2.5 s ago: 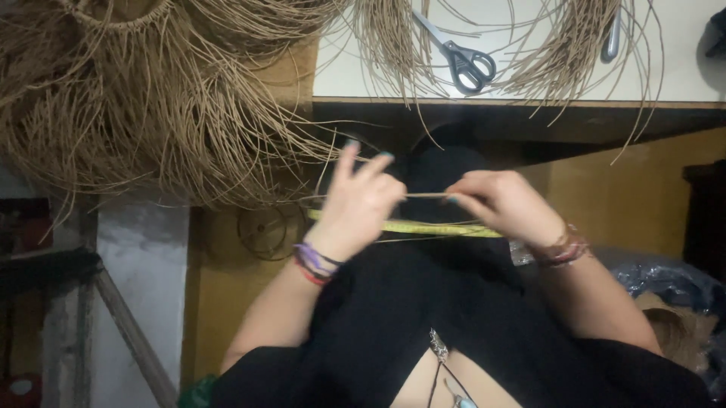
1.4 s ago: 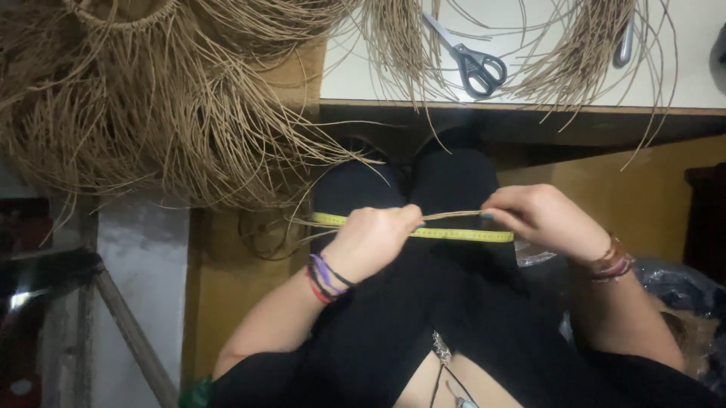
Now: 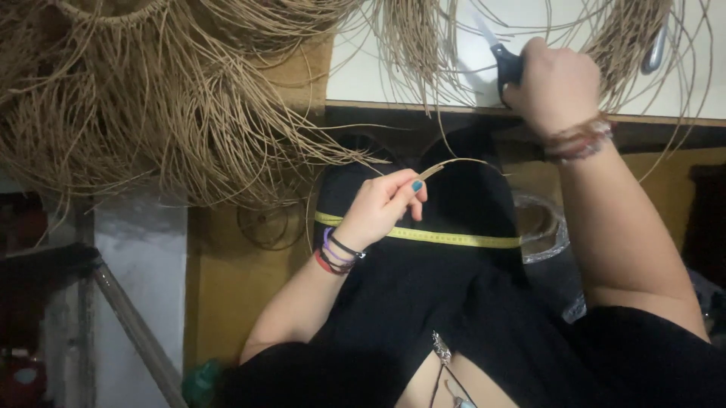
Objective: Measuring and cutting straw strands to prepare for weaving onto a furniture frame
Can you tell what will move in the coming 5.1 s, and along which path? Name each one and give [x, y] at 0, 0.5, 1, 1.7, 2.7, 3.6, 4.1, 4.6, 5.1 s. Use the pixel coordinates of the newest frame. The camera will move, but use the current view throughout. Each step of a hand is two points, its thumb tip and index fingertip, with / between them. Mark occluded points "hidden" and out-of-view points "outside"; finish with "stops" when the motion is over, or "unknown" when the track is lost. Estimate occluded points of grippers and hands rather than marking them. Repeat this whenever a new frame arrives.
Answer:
black-handled scissors: [504, 59] [506, 222] [469, 215] [492, 138] [478, 61] stops
small bunch of straw strands: [424, 175] [430, 173] [436, 205] [436, 200] [408, 146] [414, 159] [368, 186] [438, 219] [405, 199]
left hand: [413, 185]/[423, 201] [418, 183]/[426, 197] [426, 212]/[423, 230] [426, 215]/[432, 228] [409, 159]/[431, 163] [398, 143]/[418, 149] [213, 147]/[222, 139] [449, 230]/[445, 193] [311, 212]/[315, 207]
right hand: [518, 81]/[539, 62] [518, 255]/[499, 226] [466, 259]/[459, 226] [498, 176]/[494, 122] [467, 179]/[454, 183] [438, 179]/[424, 186] [510, 210]/[500, 205] [457, 226]/[452, 217] [529, 202]/[527, 205]

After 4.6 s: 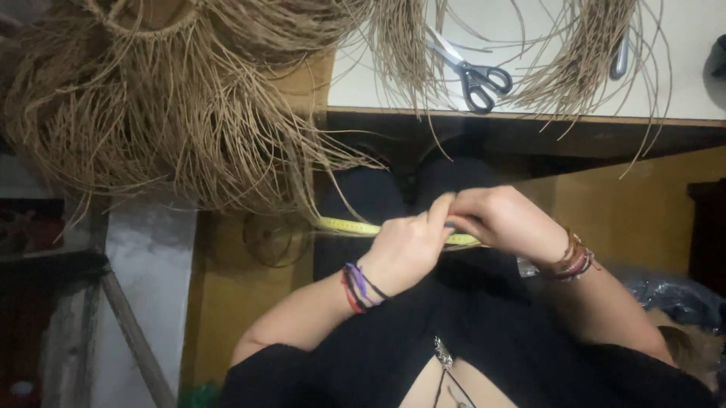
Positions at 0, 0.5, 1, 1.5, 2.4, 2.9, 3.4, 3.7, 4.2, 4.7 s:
black-handled scissors: [472, 74] [472, 74] [472, 74] [472, 74] [480, 72] [508, 215] [461, 217] [461, 217] [463, 211] [471, 66]
small bunch of straw strands: [437, 219] [405, 202] [399, 191] [446, 195] [420, 186] [417, 177] [431, 205] [440, 223] [425, 212] [427, 222]
left hand: [447, 228]/[443, 193] [315, 213]/[320, 209] [301, 218]/[306, 212] [435, 209]/[435, 212] [408, 200]/[410, 209] [401, 194]/[407, 202] [417, 207]/[423, 205] [426, 227]/[430, 229] [419, 224]/[427, 236] [416, 231]/[430, 234]
right hand: [455, 225]/[451, 217] [525, 204]/[523, 208] [508, 197]/[508, 195] [468, 183]/[471, 178] [495, 84]/[508, 68] [528, 246]/[502, 229] [455, 258]/[445, 230] [461, 252]/[451, 236] [470, 242]/[465, 227] [482, 82]/[487, 71]

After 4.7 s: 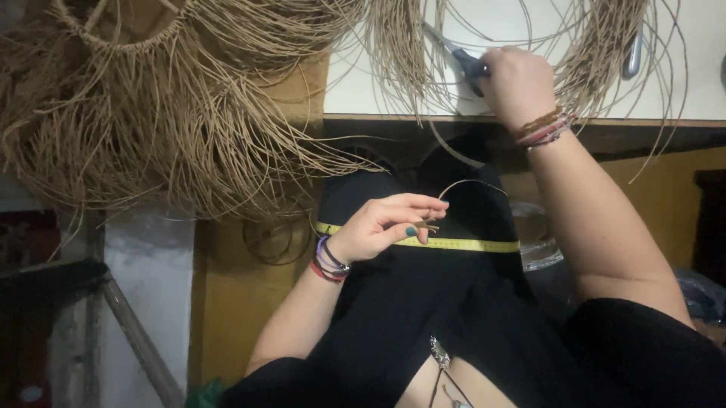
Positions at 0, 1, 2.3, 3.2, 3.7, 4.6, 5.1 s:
black-handled scissors: [467, 62] [463, 69] [463, 69] [463, 69] [463, 69] [475, 76] [513, 177]
small bunch of straw strands: [424, 224] [415, 165] [363, 193] [409, 207] [421, 224] [418, 183] [410, 176]
left hand: [414, 234]/[428, 236] [418, 168]/[440, 164] [259, 163]/[242, 144] [299, 217]/[310, 203] [391, 223]/[390, 178] [405, 200]/[410, 206] [397, 195]/[404, 198]
right hand: [479, 78]/[484, 67] [424, 197]/[421, 191] [495, 214]/[494, 215] [529, 210]/[536, 219] [472, 209]/[467, 209] [496, 87]/[508, 78] [525, 200]/[505, 183]

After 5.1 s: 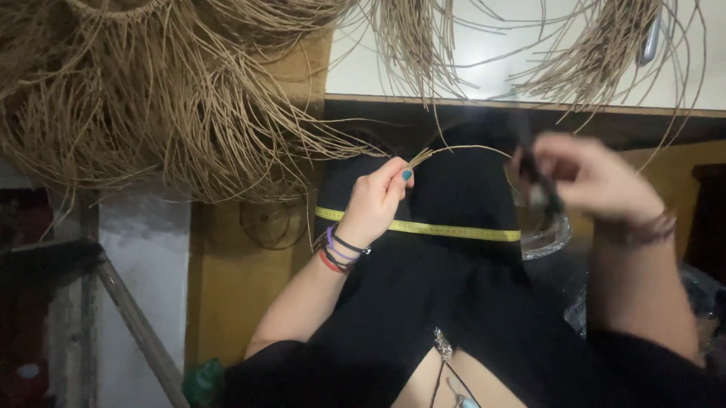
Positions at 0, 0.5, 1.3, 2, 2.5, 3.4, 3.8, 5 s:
black-handled scissors: [530, 164] [473, 197] [512, 133] [484, 58] stops
small bunch of straw strands: [417, 160] [438, 182] [436, 198] [414, 180] [425, 144] [429, 152] [407, 175] [431, 194]
left hand: [402, 179]/[410, 183] [424, 191]/[430, 202] [428, 212]/[429, 225] [409, 188]/[425, 192] [427, 154]/[446, 153] [429, 151]/[447, 157] [294, 118]/[302, 114] [373, 205]/[378, 199]
right hand: [539, 189]/[518, 170] [466, 239]/[463, 212] [500, 175]/[500, 124] [484, 156]/[470, 178] [440, 186]/[431, 175] [441, 178]/[425, 186] [476, 198]/[468, 210] [518, 197]/[525, 205]

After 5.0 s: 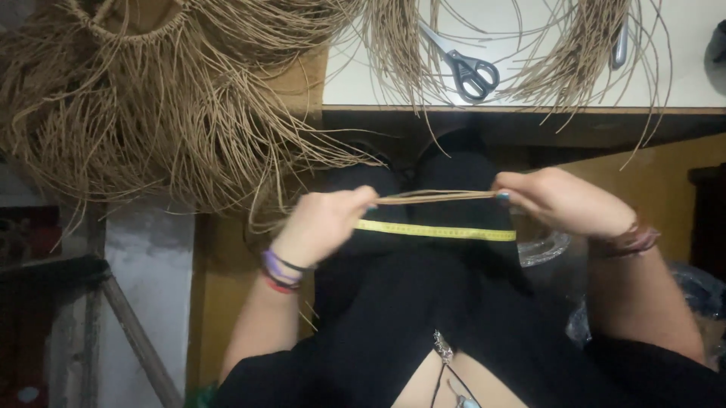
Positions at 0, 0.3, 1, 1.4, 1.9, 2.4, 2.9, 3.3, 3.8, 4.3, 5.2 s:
black-handled scissors: [462, 66] [462, 66] [462, 66] [462, 66] [488, 80] [464, 200] [456, 211] [465, 203] [491, 71] [488, 60] [488, 60]
small bunch of straw strands: [420, 197] [407, 195] [434, 200] [430, 182] [416, 171] [430, 194] [434, 221] [418, 214] [417, 215] [410, 182] [537, 81]
left hand: [365, 209]/[370, 204] [305, 213]/[313, 204] [435, 210]/[434, 194] [413, 196]/[418, 199] [401, 187]/[410, 197] [407, 203]/[418, 202] [418, 226]/[423, 228] [414, 224]/[418, 239] [411, 222]/[433, 211] [410, 188]/[425, 199] [374, 188]/[390, 188]
right hand: [503, 198]/[510, 206] [534, 186]/[538, 197] [444, 197]/[442, 199] [487, 89]/[489, 59] [503, 96]/[517, 76] [474, 241]/[451, 224] [458, 254]/[452, 236] [465, 239]/[467, 231] [502, 91]/[512, 79] [431, 229]/[437, 217] [695, 119]/[707, 109]

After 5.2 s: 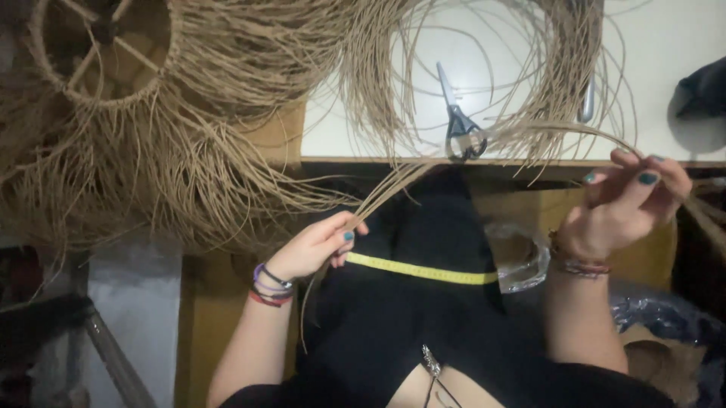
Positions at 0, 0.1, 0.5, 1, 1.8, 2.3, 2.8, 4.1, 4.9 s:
small bunch of straw strands: [499, 134] [523, 90] hidden hidden hidden hidden hidden hidden hidden
yellow measuring tape: [413, 270] [413, 270] [413, 270] [413, 270] [405, 252] [406, 246] [416, 249] [411, 211] [397, 239]
left hand: [350, 232]/[366, 231] [373, 199]/[392, 191] [441, 23]/outside [413, 197]/[426, 194] [374, 283]/[374, 277] [377, 277]/[377, 275] [391, 279]/[396, 265] [363, 218]/[365, 208] [329, 226]/[321, 204]
right hand: [647, 172]/[655, 164] [632, 173]/[644, 160] [575, 92]/[576, 42] [513, 183]/[509, 151] [454, 229]/[452, 226] [439, 242]/[430, 240] [430, 245]/[422, 240] [411, 243]/[407, 230] [409, 259]/[407, 265]

